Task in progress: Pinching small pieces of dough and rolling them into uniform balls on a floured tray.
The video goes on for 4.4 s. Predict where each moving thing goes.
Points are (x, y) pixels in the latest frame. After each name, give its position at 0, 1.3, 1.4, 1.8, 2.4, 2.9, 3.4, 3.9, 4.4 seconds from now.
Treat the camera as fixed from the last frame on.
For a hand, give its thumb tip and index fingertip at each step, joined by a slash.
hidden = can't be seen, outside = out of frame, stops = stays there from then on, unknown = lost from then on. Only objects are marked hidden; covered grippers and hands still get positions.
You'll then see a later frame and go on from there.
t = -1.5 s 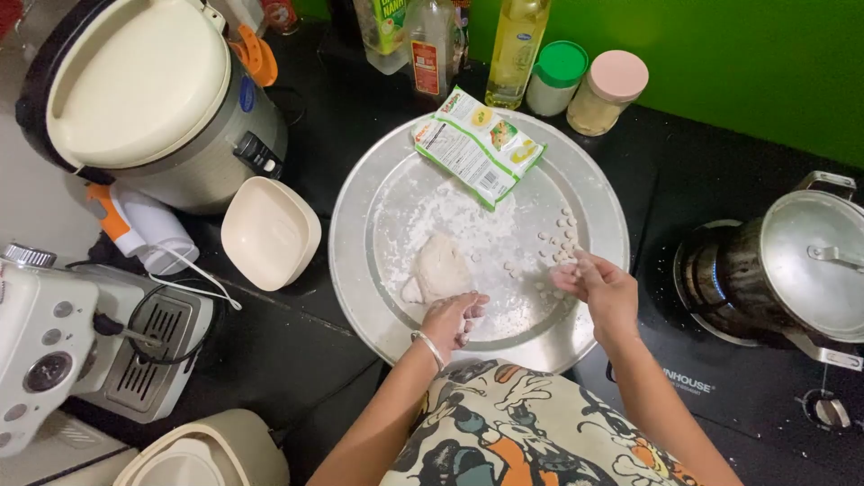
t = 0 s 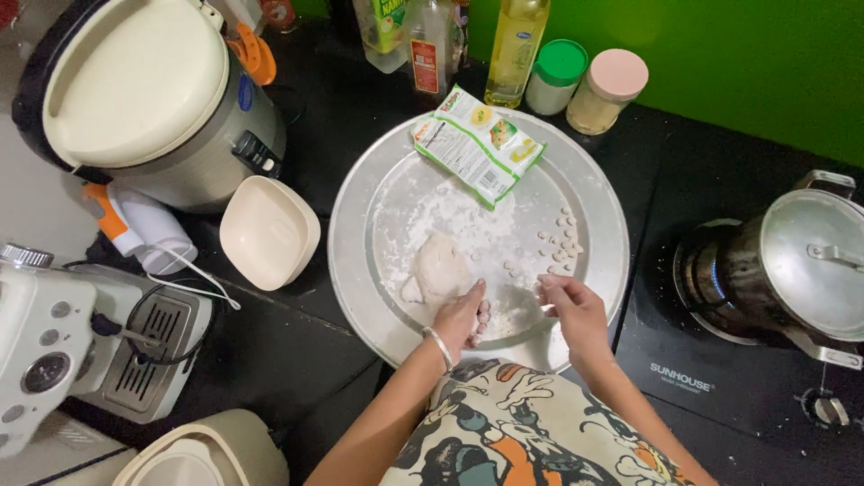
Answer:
small hunk of white dough: (479, 319) (439, 279) (430, 289) (425, 314) (448, 290) (469, 287) (491, 306) (469, 309) (497, 310)
left hand: (472, 276)/(478, 307) (417, 243)/(453, 274) (399, 248)/(437, 297) (404, 267)/(433, 294) (457, 308)/(452, 273) (465, 289)/(464, 277) (502, 308)/(500, 297) (475, 288)/(483, 288) (511, 304)/(506, 291)
right hand: (547, 284)/(542, 280) (473, 295)/(474, 257) (452, 289)/(458, 249) (535, 265)/(563, 227) (519, 269)/(519, 270) (518, 296)/(517, 283) (505, 309)/(500, 299) (833, 395)/(863, 424) (647, 357)/(651, 374)

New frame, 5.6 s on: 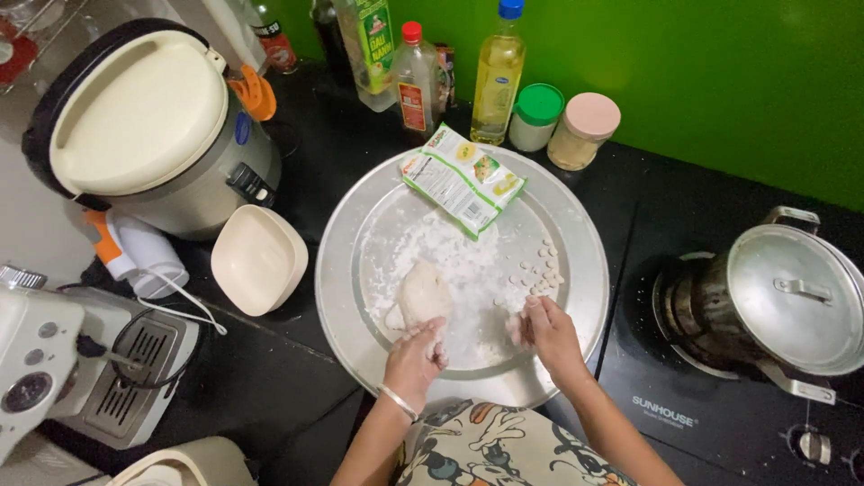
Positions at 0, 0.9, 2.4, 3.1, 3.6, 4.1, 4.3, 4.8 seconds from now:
small hunk of white dough: (436, 347) (431, 358) (422, 331) (451, 336) (441, 336) (427, 330) (426, 332) (430, 338)
tiny dough ball: (521, 317) (515, 305) (529, 288) hidden hidden hidden hidden hidden
left hand: (435, 332)/(443, 320) (434, 341)/(443, 334) (428, 317)/(435, 314) (461, 331)/(457, 325) (451, 318)/(450, 323) (430, 318)/(438, 317) (430, 321)/(436, 320) (434, 324)/(442, 325)
right hand: (529, 299)/(528, 324) (513, 304)/(517, 300) (532, 290)/(532, 281) (453, 344)/(451, 321) (458, 324)/(457, 325) (503, 297)/(494, 280) (499, 303)/(497, 292) (510, 303)/(502, 285)

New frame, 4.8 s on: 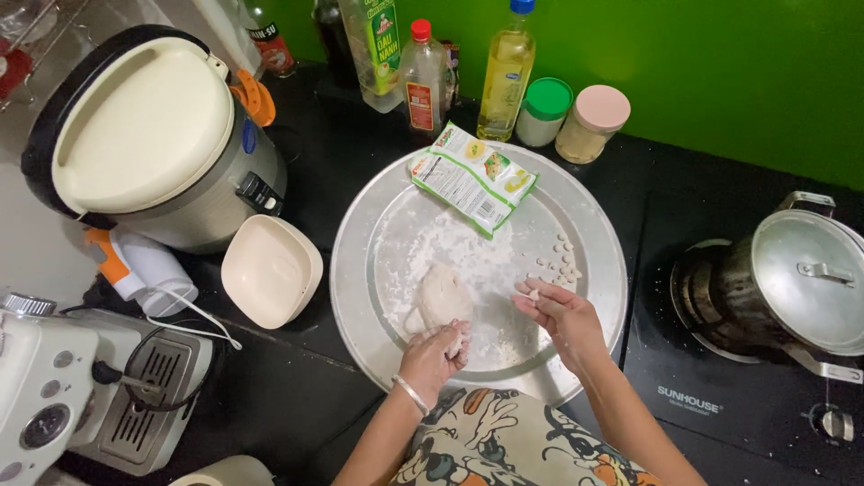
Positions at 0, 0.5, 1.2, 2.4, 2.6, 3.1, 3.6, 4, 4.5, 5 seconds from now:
small hunk of white dough: (455, 342) (454, 343) (454, 346) (451, 348) (451, 348) (450, 347) (468, 340) (461, 340) (442, 341) (437, 340)
tiny dough ball: hidden hidden hidden hidden hidden hidden hidden (473, 336) (539, 291) (538, 286)
left hand: (459, 327)/(466, 327) (457, 329)/(464, 326) (458, 331)/(467, 327) (456, 328)/(464, 326) (457, 329)/(464, 326) (435, 314)/(466, 325) (469, 337)/(461, 314) (467, 333)/(475, 330) (450, 328)/(459, 327) (438, 324)/(451, 320)
right hand: (537, 302)/(526, 284) (549, 310)/(549, 315) (536, 300)/(535, 279) (553, 296)/(546, 283) (544, 290)/(549, 284) (541, 295)/(551, 295) (474, 355)/(466, 328) (476, 341)/(473, 344) (543, 292)/(541, 298) (547, 303)/(530, 276)

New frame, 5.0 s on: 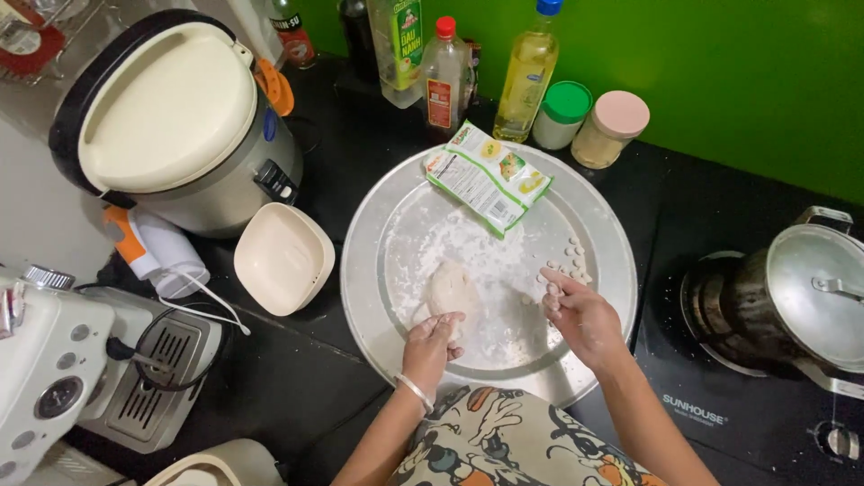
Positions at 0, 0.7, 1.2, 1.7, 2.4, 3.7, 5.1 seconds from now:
small hunk of white dough: (447, 335) (459, 346) (460, 346) (459, 346) (470, 327) (461, 342) (453, 340)
tiny dough ball: hidden hidden hidden hidden hidden (568, 282) (574, 239)
left hand: (448, 318)/(461, 316) (458, 330)/(476, 327) (460, 326)/(475, 328) (460, 328)/(476, 326) (472, 307)/(485, 306) (455, 301)/(491, 323) (450, 307)/(476, 320)
right hand: (559, 304)/(543, 276) (557, 292)/(547, 282) (567, 283)/(559, 284) (568, 284)/(559, 278) (551, 288)/(515, 272) (564, 285)/(569, 278) (582, 229)/(580, 230)

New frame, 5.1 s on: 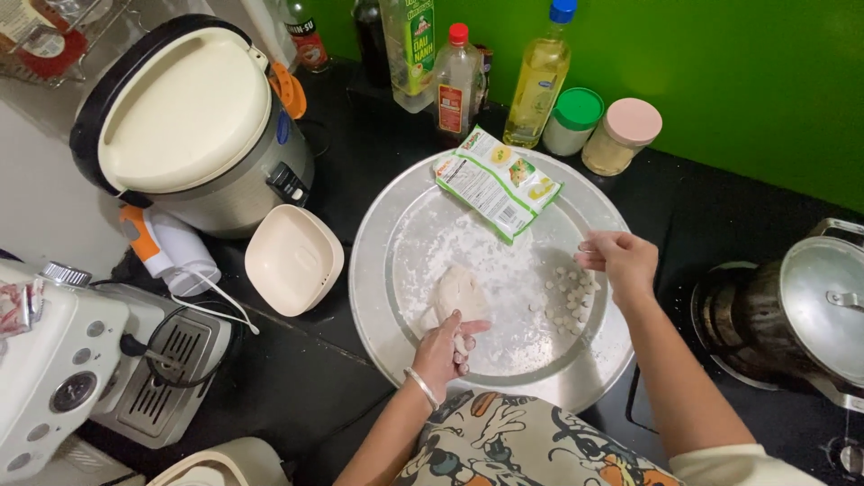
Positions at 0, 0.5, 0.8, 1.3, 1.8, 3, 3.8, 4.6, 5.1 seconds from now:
small hunk of white dough: (460, 346) (469, 337) (472, 334) (472, 336) (471, 336) (484, 329) (472, 335) (460, 339) (446, 336)
tiny dough ball: hidden hidden hidden hidden hidden (499, 328) (546, 296) hidden hidden
left hand: (458, 312)/(484, 326) (475, 323)/(481, 326) (477, 321)/(484, 324) (470, 321)/(484, 323) (467, 321)/(481, 323) (494, 322)/(487, 333) (474, 314)/(482, 334) (462, 314)/(471, 335) (446, 315)/(457, 335)
right hand: (593, 238)/(591, 238) (579, 241)/(580, 235) (578, 245)/(577, 228) (584, 240)/(573, 236) (590, 282)/(581, 244) (501, 332)/(504, 337) (549, 298)/(548, 286) (522, 270)/(525, 261) (520, 248)/(527, 242)

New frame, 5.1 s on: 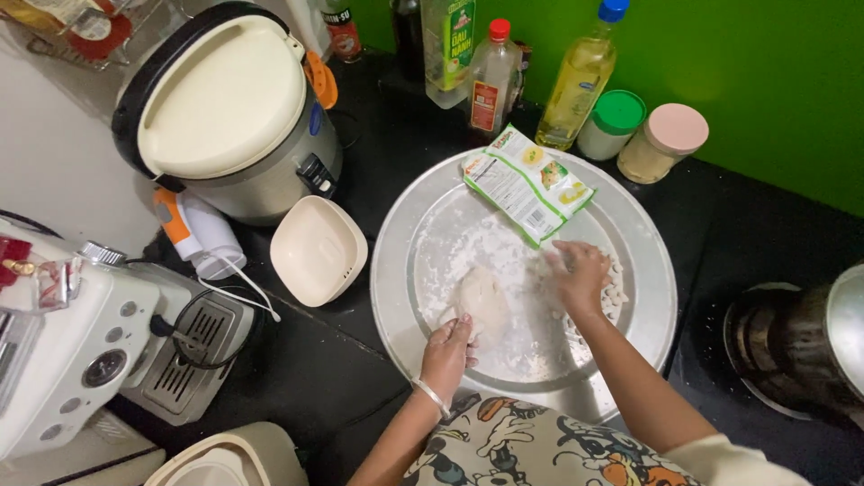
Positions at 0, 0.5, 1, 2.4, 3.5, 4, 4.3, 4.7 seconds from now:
small hunk of white dough: (466, 337) (478, 341) (492, 343) (472, 336) (476, 340) (477, 342) (479, 343) (505, 337)
left hand: (467, 315)/(477, 337) (482, 318)/(490, 341) (507, 338)/(505, 341) (496, 333)/(476, 319) (477, 328)/(496, 326) (476, 324)/(498, 329) (473, 314)/(502, 342) (522, 324)/(522, 341)
right hand: (546, 252)/(553, 246) (574, 277)/(565, 279) (559, 279)/(552, 282) (570, 289)/(562, 268) (570, 284)/(561, 280) (565, 287)/(560, 280) (538, 308)/(548, 283) (518, 343)/(527, 302)

